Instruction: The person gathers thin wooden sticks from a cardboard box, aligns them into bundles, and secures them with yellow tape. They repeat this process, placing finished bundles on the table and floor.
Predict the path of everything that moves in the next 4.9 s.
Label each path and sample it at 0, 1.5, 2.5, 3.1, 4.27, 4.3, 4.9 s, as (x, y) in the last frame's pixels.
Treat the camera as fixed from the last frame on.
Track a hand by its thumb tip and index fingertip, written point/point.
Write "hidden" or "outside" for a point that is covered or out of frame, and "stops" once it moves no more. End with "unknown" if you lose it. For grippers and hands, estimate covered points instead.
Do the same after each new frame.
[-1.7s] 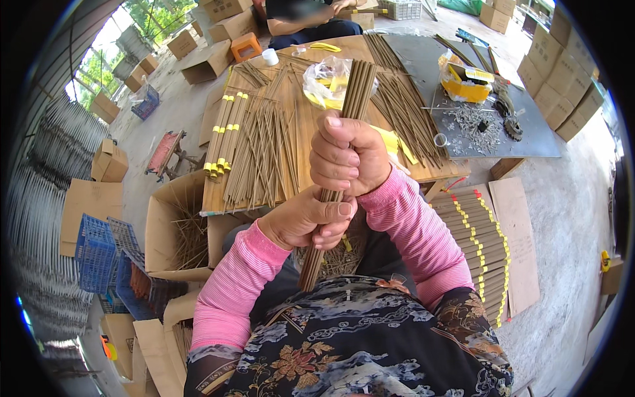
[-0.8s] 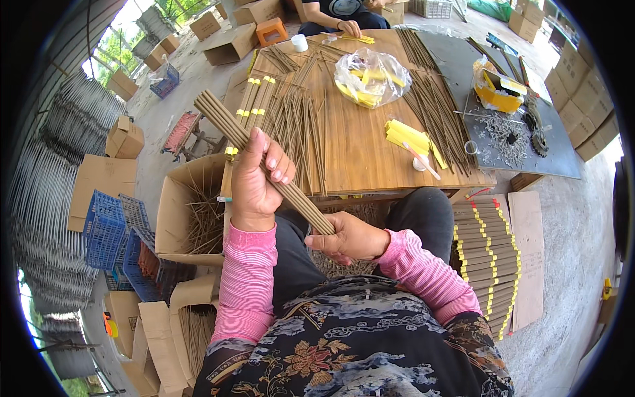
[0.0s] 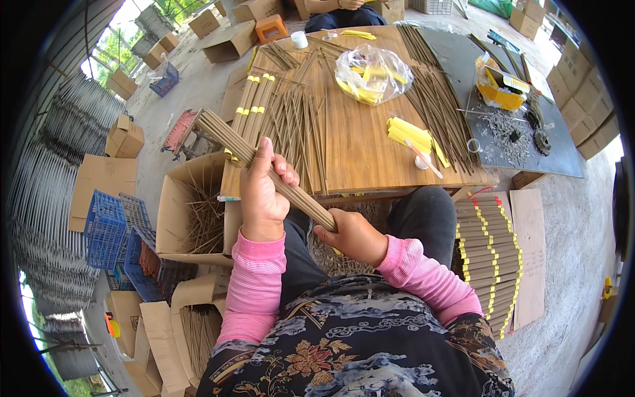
bundle of thin brown sticks: (280, 182) (287, 192) (287, 197) (289, 200) (284, 195) (284, 196) (288, 189)
left hand: (260, 139)/(271, 157) (267, 144)/(277, 162) (261, 145)/(268, 166) (261, 145)/(272, 163) (264, 147)/(271, 175) (264, 147)/(270, 176) (275, 144)/(281, 167)
right hand: (314, 232)/(327, 232) (304, 237)/(321, 245) (302, 240)/(316, 242) (304, 244)/(318, 253) (301, 239)/(313, 241) (301, 241)/(312, 243) (303, 231)/(317, 232)

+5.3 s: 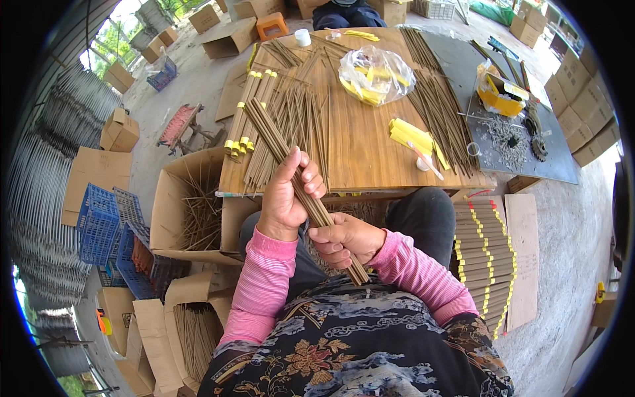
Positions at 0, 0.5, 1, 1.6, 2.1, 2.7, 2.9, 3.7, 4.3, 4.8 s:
bundle of thin brown sticks: (305, 192) (291, 182) (259, 168) (259, 164) (260, 165) (268, 169) (271, 169) (268, 167) stops
single thin brown stick: hidden hidden hidden (331, 146) (335, 146) (268, 143) (264, 144) hidden hidden hidden
left hand: (291, 147)/(302, 162) (267, 133)/(277, 152) (227, 132)/(238, 144) (237, 137)/(247, 152) (242, 137)/(253, 152) (248, 140)/(260, 151) (251, 140)/(266, 150) (252, 140)/(264, 152) (247, 139)/(254, 152) (240, 140)/(252, 152)
right hand: (312, 232)/(332, 239) (322, 245)/(335, 248) (349, 223)/(355, 227) (337, 151)/(347, 153) (338, 150)/(345, 150) (292, 166)/(291, 157) (283, 167)/(281, 156) (280, 184)/(272, 173) (283, 206)/(291, 213) (286, 208)/(297, 212)

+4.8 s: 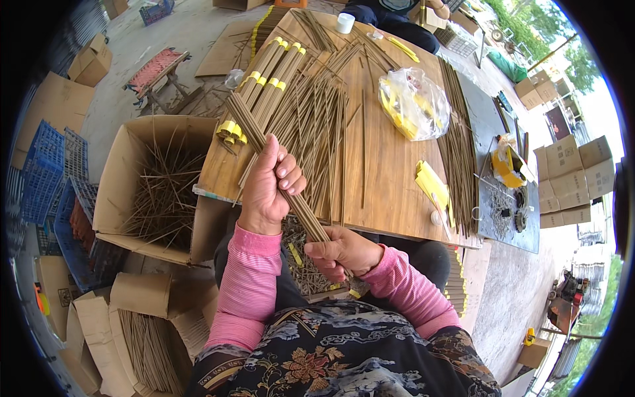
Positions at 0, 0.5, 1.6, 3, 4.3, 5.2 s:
bundle of thin brown sticks: (290, 191) (275, 185) (287, 186) (288, 184) (411, 156) (418, 157)
single thin brown stick: (363, 151) (363, 151) (286, 169) hidden hidden hidden
left hand: (263, 136)/(275, 159) (243, 133)/(255, 157) (262, 135)/(273, 155) (282, 140)/(283, 156) (494, 153)/(470, 150) (511, 124)/(489, 138)
right hand: (308, 250)/(320, 256) (360, 196)/(368, 200) (325, 231)/(319, 208) (310, 248)/(319, 254) (367, 184)/(371, 176) (367, 184)/(371, 178)

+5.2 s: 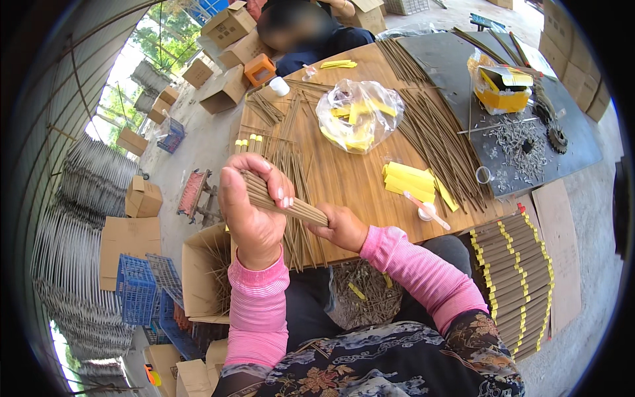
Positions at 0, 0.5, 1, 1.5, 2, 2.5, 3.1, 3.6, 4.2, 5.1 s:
bundle of thin brown sticks: (286, 203) (291, 215) (285, 207) (276, 204) (254, 207) (231, 249) (357, 313) (389, 282) (309, 252) (368, 193)
left hand: (225, 168)/(264, 170) (268, 196)/(265, 176) (302, 192)/(294, 171) (289, 189)/(287, 179) (269, 190)/(271, 176) (265, 251)/(266, 233) (365, 339)/(363, 327) (368, 306)/(361, 291) (357, 237)/(353, 225) (376, 246)/(375, 234)
right hand: (310, 228)/(315, 221) (310, 231)/(316, 222) (312, 230)/(317, 220) (313, 234)/(318, 225) (306, 247)/(311, 237) (311, 295)/(314, 283) (329, 337)/(326, 318) (363, 298)/(366, 296) (276, 287)/(282, 273) (317, 218)/(337, 236)

